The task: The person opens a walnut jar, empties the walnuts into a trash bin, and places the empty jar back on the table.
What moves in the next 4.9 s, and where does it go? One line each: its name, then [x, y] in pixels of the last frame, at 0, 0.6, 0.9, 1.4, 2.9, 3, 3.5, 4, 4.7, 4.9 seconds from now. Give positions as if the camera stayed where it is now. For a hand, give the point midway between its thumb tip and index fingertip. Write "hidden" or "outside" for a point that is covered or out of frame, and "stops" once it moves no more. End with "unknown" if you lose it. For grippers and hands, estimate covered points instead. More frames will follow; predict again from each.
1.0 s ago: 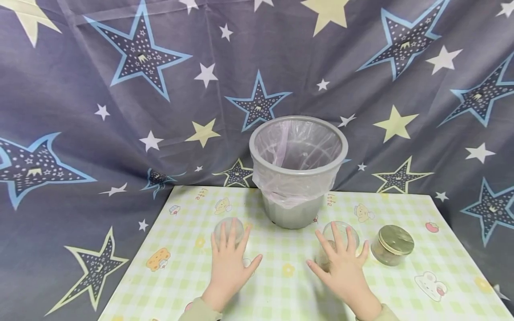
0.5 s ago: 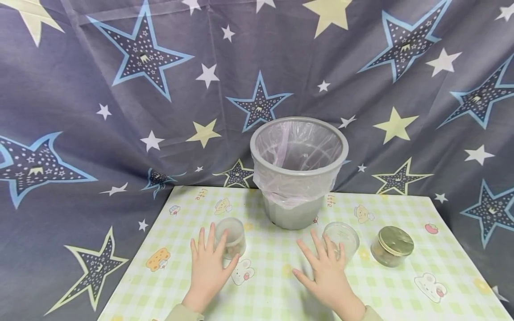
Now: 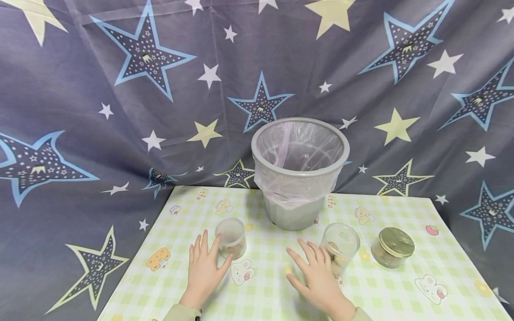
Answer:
small clear plastic jar: [232, 244] [232, 244] [232, 244] [233, 243] [244, 243] [245, 243] [253, 245] [260, 249] [265, 254] [267, 255]
translucent round plastic lid: [230, 231] [230, 231] [230, 231] [230, 230] [251, 234] [252, 234] [261, 237] [271, 242] [278, 250] [280, 251]
left hand: [220, 244] [215, 240] [217, 242] [223, 238] [242, 238] [244, 238] [251, 240] [259, 245] [263, 251] [265, 251]
right hand: [280, 260] [280, 258] [280, 255] [275, 247] [263, 232] [264, 232] [266, 235] [265, 241] [261, 247] [262, 250]

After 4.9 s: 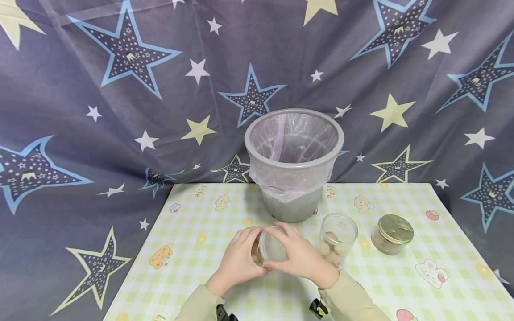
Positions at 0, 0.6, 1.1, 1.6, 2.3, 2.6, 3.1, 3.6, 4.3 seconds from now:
small clear plastic jar: [260, 250] [262, 253] [263, 255] [261, 257] [260, 256] [259, 255] [261, 253] [260, 261] [263, 258]
translucent round plastic lid: [274, 245] [275, 247] [276, 247] [275, 252] [275, 251] [275, 251] [276, 250] [274, 258] [275, 254]
left hand: [262, 245] [262, 248] [262, 251] [261, 252] [261, 252] [260, 250] [259, 249] [260, 258] [260, 256]
right hand: [257, 244] [260, 244] [260, 244] [259, 250] [259, 251] [259, 251] [260, 251] [261, 266] [265, 241]

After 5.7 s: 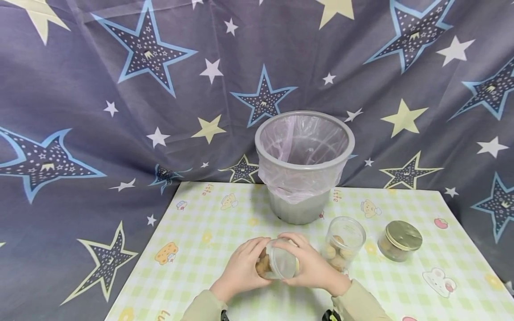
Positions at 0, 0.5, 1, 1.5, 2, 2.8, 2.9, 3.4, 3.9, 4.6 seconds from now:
right hand: [270, 261] [272, 254] [271, 248] [271, 253] [271, 255] [268, 248] [268, 249] [269, 256] [270, 249] [270, 248]

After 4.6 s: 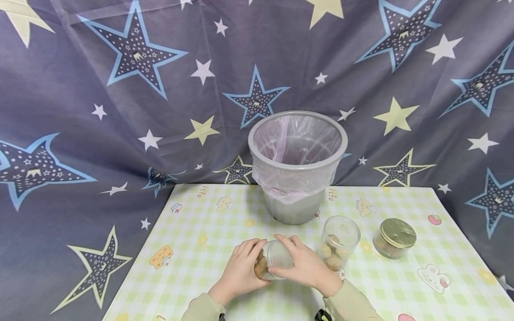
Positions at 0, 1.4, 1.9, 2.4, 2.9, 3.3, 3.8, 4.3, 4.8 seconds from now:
small clear plastic jar: [265, 262] [262, 261] [259, 258] [249, 254] [233, 246] [229, 247] [226, 246] stops
translucent round plastic lid: [279, 259] [277, 257] [281, 255] [282, 253] [280, 256] [276, 261] [268, 264] stops
left hand: [263, 260] [259, 258] [255, 257] [242, 254] [226, 245] [222, 246] [218, 246] stops
right hand: [265, 249] [265, 257] [267, 253] [268, 251] [273, 254] [268, 257] [258, 258] [258, 262] [258, 265]

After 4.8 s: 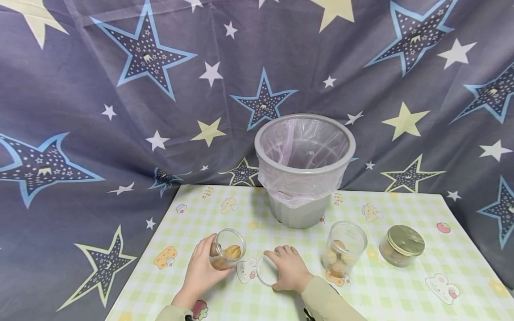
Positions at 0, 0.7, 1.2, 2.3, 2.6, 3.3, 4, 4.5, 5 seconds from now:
small clear plastic jar: [228, 250] [227, 250] [227, 252] [230, 254] [232, 254] [233, 252] [232, 247] [230, 244] [228, 231]
left hand: [220, 250] [219, 251] [218, 252] [222, 252] [223, 253] [224, 252] [224, 246] [223, 243] [219, 230]
right hand: [262, 268] [264, 270] [265, 265] [297, 202] [318, 180] [332, 151] stops

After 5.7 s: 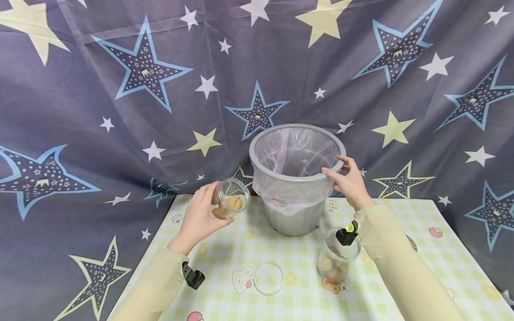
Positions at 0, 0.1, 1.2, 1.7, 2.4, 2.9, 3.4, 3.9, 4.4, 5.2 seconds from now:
small clear plastic jar: [230, 199] [230, 195] [251, 155] [261, 153] [268, 153] [272, 154] [269, 153] [271, 154] stops
left hand: [221, 200] [221, 197] [244, 154] [253, 152] [256, 150] [259, 151] [259, 146] stops

